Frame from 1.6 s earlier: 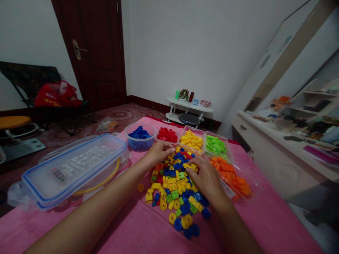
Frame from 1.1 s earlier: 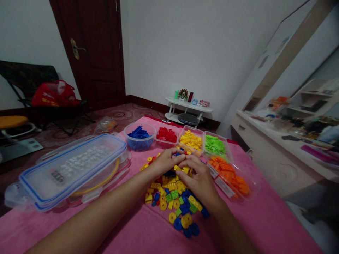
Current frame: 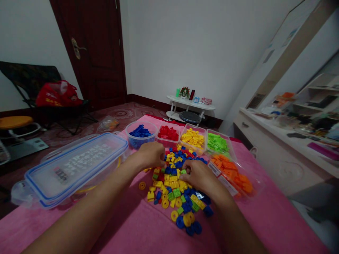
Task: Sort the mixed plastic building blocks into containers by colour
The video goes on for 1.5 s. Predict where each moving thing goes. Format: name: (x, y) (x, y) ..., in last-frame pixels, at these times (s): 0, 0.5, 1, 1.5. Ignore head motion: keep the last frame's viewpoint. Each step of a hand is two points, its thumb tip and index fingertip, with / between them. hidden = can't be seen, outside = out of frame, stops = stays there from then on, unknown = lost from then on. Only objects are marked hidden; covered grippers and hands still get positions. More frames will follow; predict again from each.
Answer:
left hand: (165, 166)/(163, 162) (157, 174)/(161, 171) (156, 175)/(161, 172) (163, 168)/(168, 166)
right hand: (183, 176)/(185, 171) (179, 199)/(172, 191) (183, 192)/(174, 186) (186, 190)/(178, 189)

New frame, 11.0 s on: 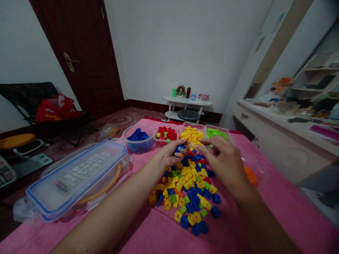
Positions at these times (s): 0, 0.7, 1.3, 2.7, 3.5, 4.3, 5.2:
blue square block: (215, 212) (215, 212) (215, 212) (215, 212) (215, 212) (215, 212) (222, 218)
handful of red blocks: hidden hidden hidden (163, 165) (181, 150) (170, 155) (164, 150)
left hand: (187, 140)/(188, 141) (181, 143)/(181, 142) (181, 171)/(186, 161) (156, 166)/(162, 164) (183, 142)/(185, 154) (173, 143)/(178, 145) (170, 141)/(172, 140)
right hand: (200, 146)/(200, 142) (196, 154)/(194, 148) (191, 168)/(188, 165) (210, 177)/(203, 172) (199, 152)/(192, 148) (194, 154)/(190, 148) (176, 147)/(179, 149)

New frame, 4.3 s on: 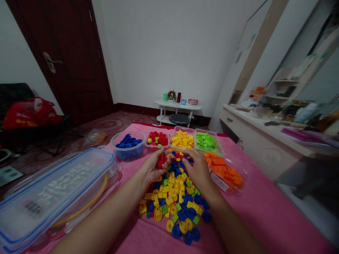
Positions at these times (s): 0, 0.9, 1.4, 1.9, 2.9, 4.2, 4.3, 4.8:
blue square block: (206, 217) (212, 223) stops
handful of red blocks: (161, 162) (155, 157) (154, 156) (157, 159) (165, 165) (160, 137) (160, 137) hidden
left hand: (164, 149)/(169, 151) (161, 148)/(162, 146) (160, 147)/(162, 146) (167, 161)/(168, 161) (170, 149)/(174, 156) (165, 130)/(164, 127) (165, 132)/(163, 130) (158, 142)/(159, 140)
right hand: (184, 159)/(180, 153) (166, 153)/(170, 155) (172, 161)/(174, 168) (191, 170)/(185, 166) (179, 161)/(178, 156) (188, 149)/(185, 151) (188, 149)/(186, 151) (186, 150)/(183, 153)

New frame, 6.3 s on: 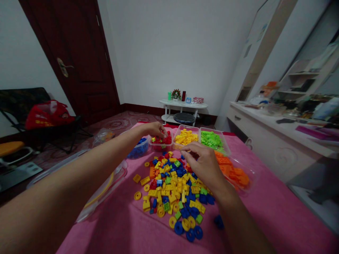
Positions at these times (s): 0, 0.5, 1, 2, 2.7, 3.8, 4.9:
left hand: (163, 141)/(167, 139) (162, 145)/(163, 145) (163, 140)/(163, 140) (163, 139)/(161, 138) (154, 139)/(157, 140) (178, 150)/(171, 160) (175, 152)/(168, 161)
right hand: (184, 152)/(180, 154) (184, 152)/(180, 154) (183, 152)/(179, 154) (182, 154)/(178, 155) (182, 154)/(177, 155) (174, 159)/(173, 152) (180, 167)/(178, 163)

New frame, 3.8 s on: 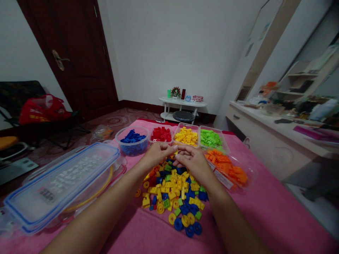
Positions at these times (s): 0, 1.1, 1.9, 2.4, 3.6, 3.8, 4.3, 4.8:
left hand: (179, 147)/(171, 157) (176, 149)/(168, 158) (177, 148)/(171, 159) (176, 148)/(173, 160) (173, 159)/(170, 162) (170, 149)/(172, 149) (167, 170)/(167, 168) (170, 184)/(168, 176)
right hand: (175, 156)/(173, 149) (180, 165)/(178, 160) (211, 133)/(212, 127) (176, 155)/(173, 152) (175, 163)/(170, 154) (175, 162)/(171, 151) (171, 169)/(167, 165) (174, 169)/(168, 165)

